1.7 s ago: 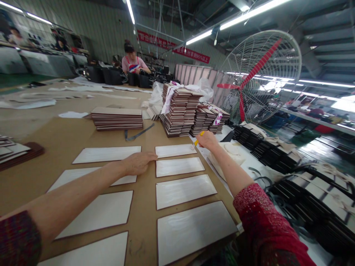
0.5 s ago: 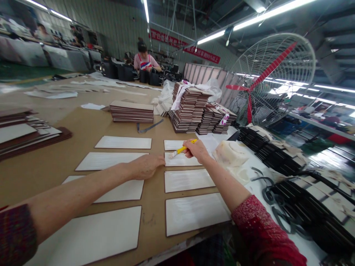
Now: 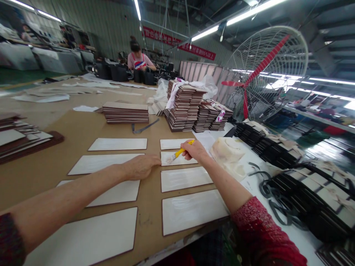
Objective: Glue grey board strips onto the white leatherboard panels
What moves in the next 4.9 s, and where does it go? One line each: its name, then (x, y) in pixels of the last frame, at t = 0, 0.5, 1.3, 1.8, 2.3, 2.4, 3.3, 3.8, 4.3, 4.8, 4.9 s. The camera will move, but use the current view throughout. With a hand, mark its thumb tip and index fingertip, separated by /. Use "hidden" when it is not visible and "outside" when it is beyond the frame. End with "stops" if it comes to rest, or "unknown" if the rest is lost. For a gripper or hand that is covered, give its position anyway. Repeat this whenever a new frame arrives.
yellow-handled glue brush: (180, 152) (189, 151) (203, 148) (201, 153) (210, 149) (208, 148) (162, 146) (92, 172) (80, 176) (94, 176) (103, 175)
left hand: (149, 167)/(162, 167) (148, 167)/(162, 167) (148, 167)/(161, 167) (148, 167)/(161, 167) (148, 167)/(161, 167) (148, 167)/(161, 167) (28, 201)/(56, 191) (27, 222)/(58, 211) (16, 230)/(51, 214) stops

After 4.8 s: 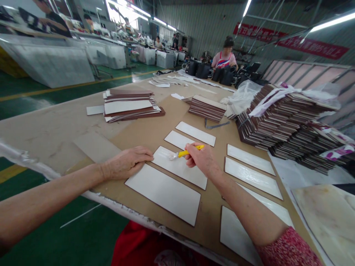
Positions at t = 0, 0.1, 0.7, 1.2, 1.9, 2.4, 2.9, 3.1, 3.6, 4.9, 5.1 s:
yellow-handled glue brush: (185, 153) (189, 155) (220, 170) (190, 155) (185, 161) (214, 176) (224, 172) (203, 169) (163, 167) (221, 202) (209, 192)
left hand: (144, 161)/(155, 162) (144, 162)/(155, 162) (144, 162)/(154, 162) (143, 162)/(152, 164) (142, 162)/(152, 164) (143, 162)/(151, 163) (141, 158)/(150, 158) (131, 165)/(142, 166) (126, 186)/(136, 186) (126, 186)/(132, 188) (126, 186)/(131, 188)
right hand: (186, 147)/(185, 151) (191, 149)/(190, 153) (222, 163)/(220, 168) (194, 148)/(191, 154) (187, 154)/(186, 162) (216, 169)/(213, 176) (227, 164)/(223, 170) (207, 162)/(202, 166) (165, 161)/(163, 166) (220, 191)/(221, 205) (211, 184)/(207, 189)

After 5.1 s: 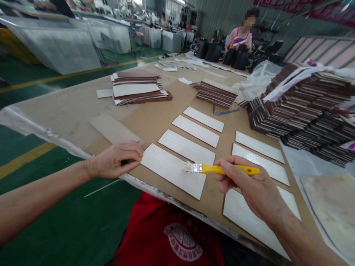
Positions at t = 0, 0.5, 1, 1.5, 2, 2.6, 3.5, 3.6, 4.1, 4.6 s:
yellow-handled glue brush: (216, 169) (164, 155) (167, 157) (181, 172) (211, 188) (224, 189) (179, 169) (186, 171) (179, 151) (174, 149)
right hand: (219, 161)/(215, 167) (166, 155)/(163, 156) (168, 162)/(162, 158) (183, 182)/(176, 180) (214, 194)/(211, 200) (231, 193)/(225, 190) (183, 173)/(177, 172) (189, 173)/(185, 175) (179, 154)/(175, 153) (174, 150)/(170, 153)

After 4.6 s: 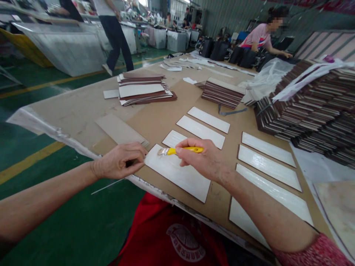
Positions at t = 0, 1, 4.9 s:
yellow-handled glue brush: (179, 151) (213, 169) hidden
grey board strip: (121, 131) (121, 131) (155, 138)
left hand: (142, 163)/(143, 165) (142, 163)/(144, 165) (145, 144)/(160, 127)
right hand: (179, 152)/(175, 154) (213, 168)/(212, 173) unknown

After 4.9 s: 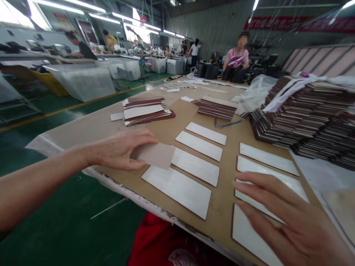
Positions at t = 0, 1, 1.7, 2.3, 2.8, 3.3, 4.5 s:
grey board strip: (153, 154) (195, 179) (175, 185) (174, 185) stops
left hand: (144, 161)/(157, 144) (147, 179)/(162, 160) (143, 186)/(156, 160) (144, 183)/(157, 161) (143, 182)/(156, 162) (143, 181)/(155, 169) (143, 179)/(154, 170)

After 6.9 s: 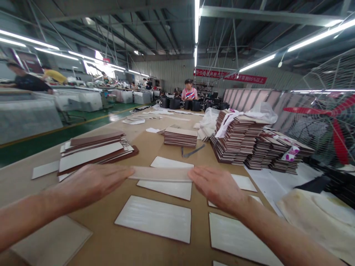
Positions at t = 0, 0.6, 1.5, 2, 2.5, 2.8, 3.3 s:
white leatherboard panel: (161, 176) (182, 130) hidden hidden hidden hidden hidden
grey board strip: (161, 173) (182, 128) (175, 135) stops
grey board strip: (47, 244) (47, 244) (47, 244) (45, 242) (43, 243) (80, 229) (155, 196)
left hand: (117, 181)/(133, 178) (170, 132)/(170, 129) (149, 164)/(155, 157) (27, 258)/(74, 221) (16, 253)/(64, 221) (57, 248)/(89, 213) (114, 222)/(127, 182)
right hand: (197, 180)/(189, 175) (198, 132)/(196, 132) (192, 153)/(188, 149) (194, 213)/(177, 208) (196, 233)/(179, 230) (151, 253)/(138, 242) (180, 218)/(175, 196)

